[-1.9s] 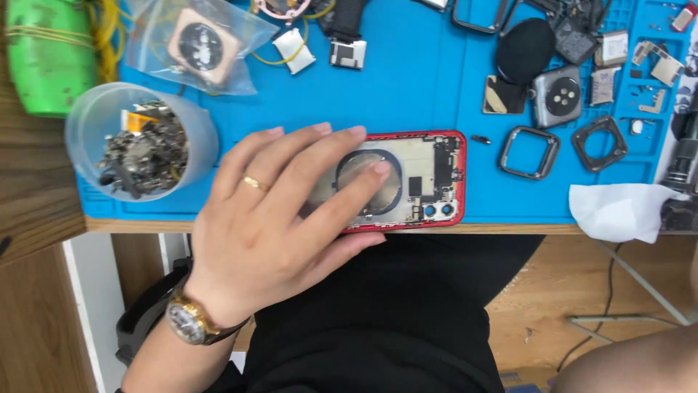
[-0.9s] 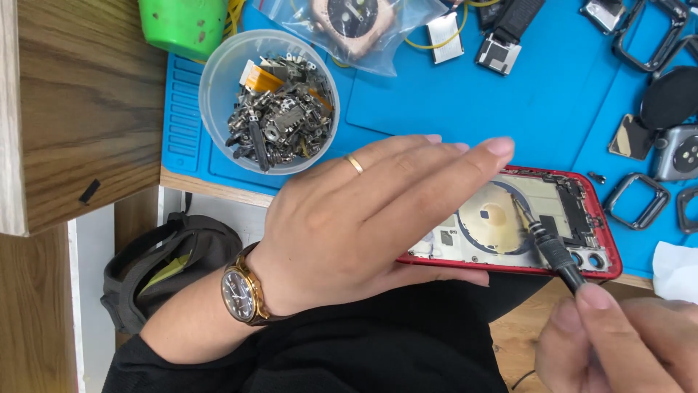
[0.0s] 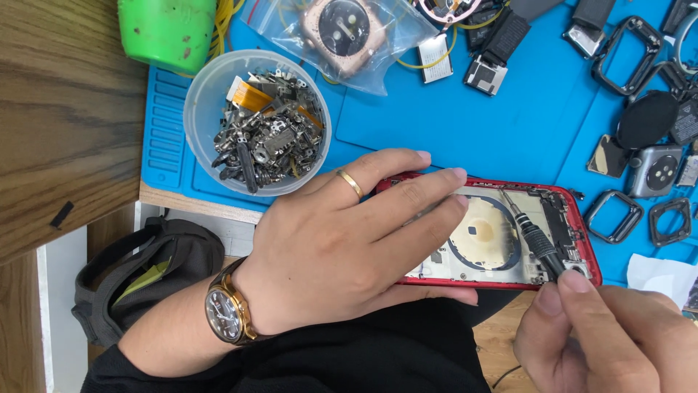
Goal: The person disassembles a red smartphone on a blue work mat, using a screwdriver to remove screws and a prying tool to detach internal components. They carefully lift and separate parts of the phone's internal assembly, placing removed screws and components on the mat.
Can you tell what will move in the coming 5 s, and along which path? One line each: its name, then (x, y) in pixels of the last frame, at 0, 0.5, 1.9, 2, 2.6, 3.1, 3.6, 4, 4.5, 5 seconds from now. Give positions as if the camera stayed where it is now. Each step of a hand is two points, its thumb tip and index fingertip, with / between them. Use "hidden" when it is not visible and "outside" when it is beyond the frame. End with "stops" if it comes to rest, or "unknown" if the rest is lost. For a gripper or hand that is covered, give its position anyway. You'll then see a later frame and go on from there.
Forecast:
red smartphone housing: (478, 231) (480, 229) (492, 245) (488, 244) (505, 236) (487, 224) (483, 227) (495, 228) (515, 236) (515, 236)
black precision screwdriver: (548, 255) (538, 251) (597, 347) (607, 321) (574, 274) (571, 247) (597, 202) outside outside outside
left hand: (464, 281)/(461, 201) (478, 299)/(456, 206) (475, 292)/(489, 204) (471, 294)/(490, 204) (504, 306)/(489, 203) (472, 290)/(471, 193) (463, 280)/(468, 199) (476, 278)/(490, 205) (476, 310)/(524, 234) (531, 350)/(554, 282)
right hand: (545, 296)/(575, 272) (530, 299)/(548, 256) (539, 332)/(530, 291) (561, 343)/(545, 290) (546, 313)/(557, 256) (580, 280)/(582, 252) (590, 229)/(594, 174) (593, 206)/(533, 122) outside outside

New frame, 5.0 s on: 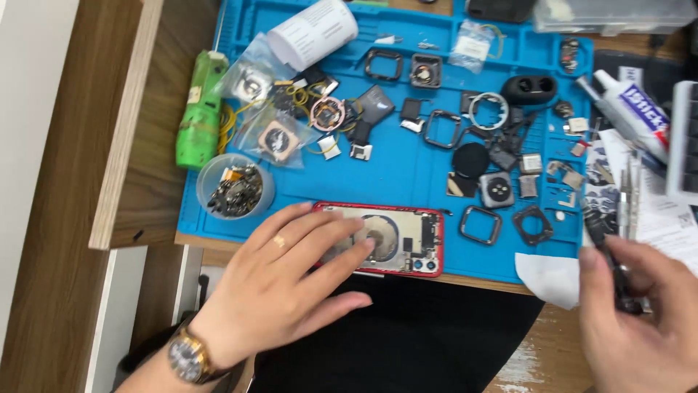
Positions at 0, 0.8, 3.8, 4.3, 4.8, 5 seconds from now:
red smartphone housing: (374, 238) (354, 238) (341, 233) stops
black precision screwdriver: (609, 257) (449, 255) hidden (554, 259) (473, 205) (474, 209)
left hand: (369, 298)/(365, 248) (356, 269)/(351, 229) (344, 264)/(336, 229) (344, 263)/(336, 228) stops
right hand: (589, 249)/(614, 241) (456, 298)/(461, 254) unknown

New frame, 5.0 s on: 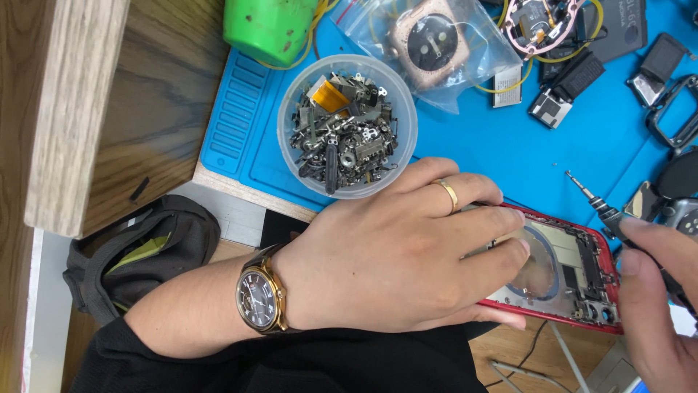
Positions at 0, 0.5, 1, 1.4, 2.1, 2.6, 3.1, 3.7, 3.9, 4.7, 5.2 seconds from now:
red smartphone housing: (519, 262) (523, 265) (531, 264) (532, 262) (527, 260) (511, 263) (494, 257) (492, 258) (493, 262) (504, 264) (504, 267)
black precision screwdriver: (622, 226) (644, 236) outside (643, 237) (640, 287) (638, 312) (630, 305) (635, 293) (609, 275) (674, 297) (636, 246)
tiny silver screw: hidden hidden hidden hidden hidden hidden hidden hidden hidden (578, 230) (602, 172)
left hand: (526, 319)/(507, 248) (522, 323)/(508, 252) (503, 301)/(521, 253) (502, 301)/(522, 247) (510, 299)/(524, 249) (496, 311)/(512, 254) (473, 284)/(497, 247) (474, 286)/(494, 248) (473, 288)/(494, 253) (498, 314)/(507, 256) (496, 311)/(507, 258)
right hand: (616, 275)/(631, 222) (650, 238)/(607, 164) (643, 248)/(639, 185) (611, 229)/(576, 165) unknown

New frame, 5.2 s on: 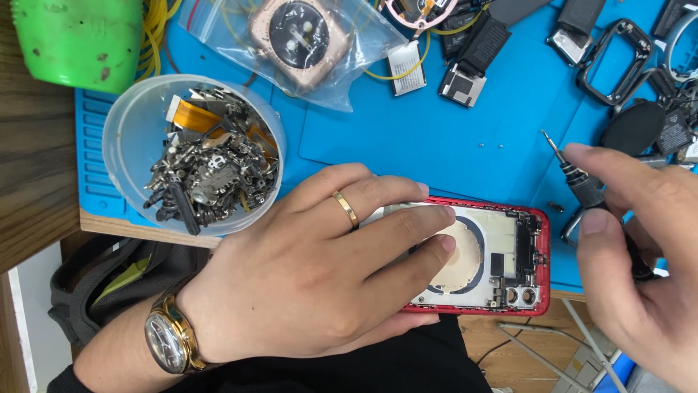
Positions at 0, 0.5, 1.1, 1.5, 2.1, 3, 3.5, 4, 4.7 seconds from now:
red smartphone housing: (441, 255) (437, 256) (436, 249) (437, 249) (433, 249) (438, 249) (436, 248) (451, 255) (463, 256)
black precision screwdriver: (594, 204) (573, 196) (635, 270) (609, 274) (549, 246) (593, 235) (578, 223) (586, 245) (594, 269)
tiny silver screw: (543, 132) (536, 132) (527, 133) stops
tiny silver screw: hidden hidden hidden hidden hidden (549, 159) (540, 152) (531, 144) (531, 144)
left hand: (439, 303)/(440, 246) (441, 301)/(436, 246) (430, 285)/(441, 240) (426, 285)/(440, 242) (428, 281)/(439, 244) (435, 282)/(443, 241) (433, 275)/(439, 241) (450, 292)/(446, 241) (445, 288)/(461, 243)
right hand: (584, 220)/(575, 153) (589, 199)/(538, 119) (648, 290)/(644, 264) (621, 301)/(622, 263) (613, 308)/(601, 223) (577, 250)/(564, 179) (561, 227)/(540, 139) unknown

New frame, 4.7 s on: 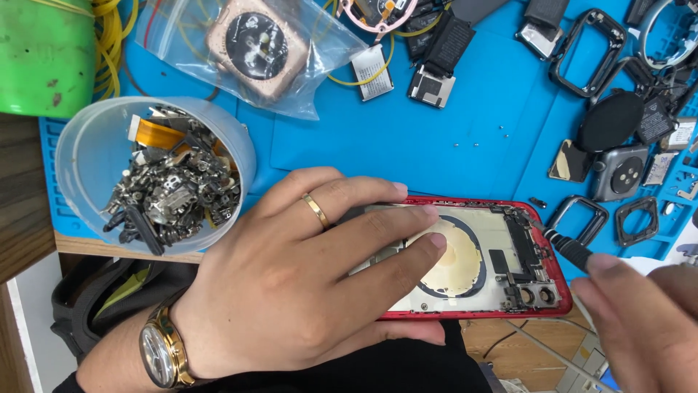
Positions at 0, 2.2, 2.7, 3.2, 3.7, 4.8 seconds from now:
red smartphone housing: (438, 258) (415, 267) (423, 270) stops
black precision screwdriver: (583, 260) hidden (601, 279) (599, 284) stops
left hand: (421, 290)/(436, 244) (428, 343)/(415, 259) (441, 349)/(423, 259) (441, 349)/(424, 262) (441, 348)/(423, 263) (434, 318)/(423, 263)

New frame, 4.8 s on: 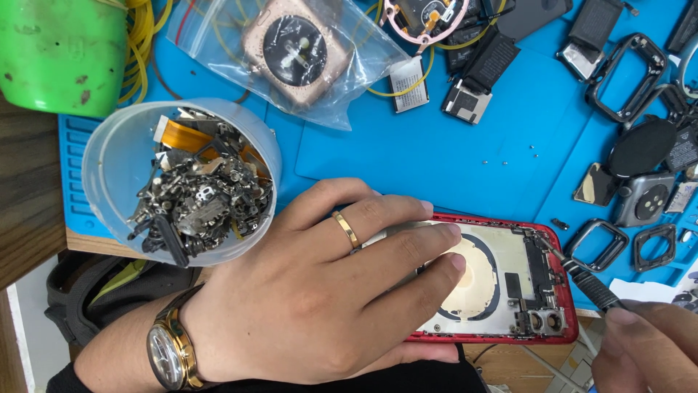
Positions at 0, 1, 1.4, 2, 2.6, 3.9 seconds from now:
red smartphone housing: (450, 277) (436, 267) stops
black precision screwdriver: (602, 297) (616, 289) (611, 290) (604, 288) (602, 293) (601, 282)
left hand: (460, 323)/(451, 267) (514, 354)/(528, 253) (513, 281)/(525, 248) (516, 266)/(528, 245) (518, 269)/(527, 245) (517, 279)/(526, 247)
right hand: (616, 298)/(613, 326) (614, 288)/(608, 265) (613, 284)/(607, 268) (621, 282)/(597, 267) (622, 289)/(596, 275) (620, 302)/(612, 265)

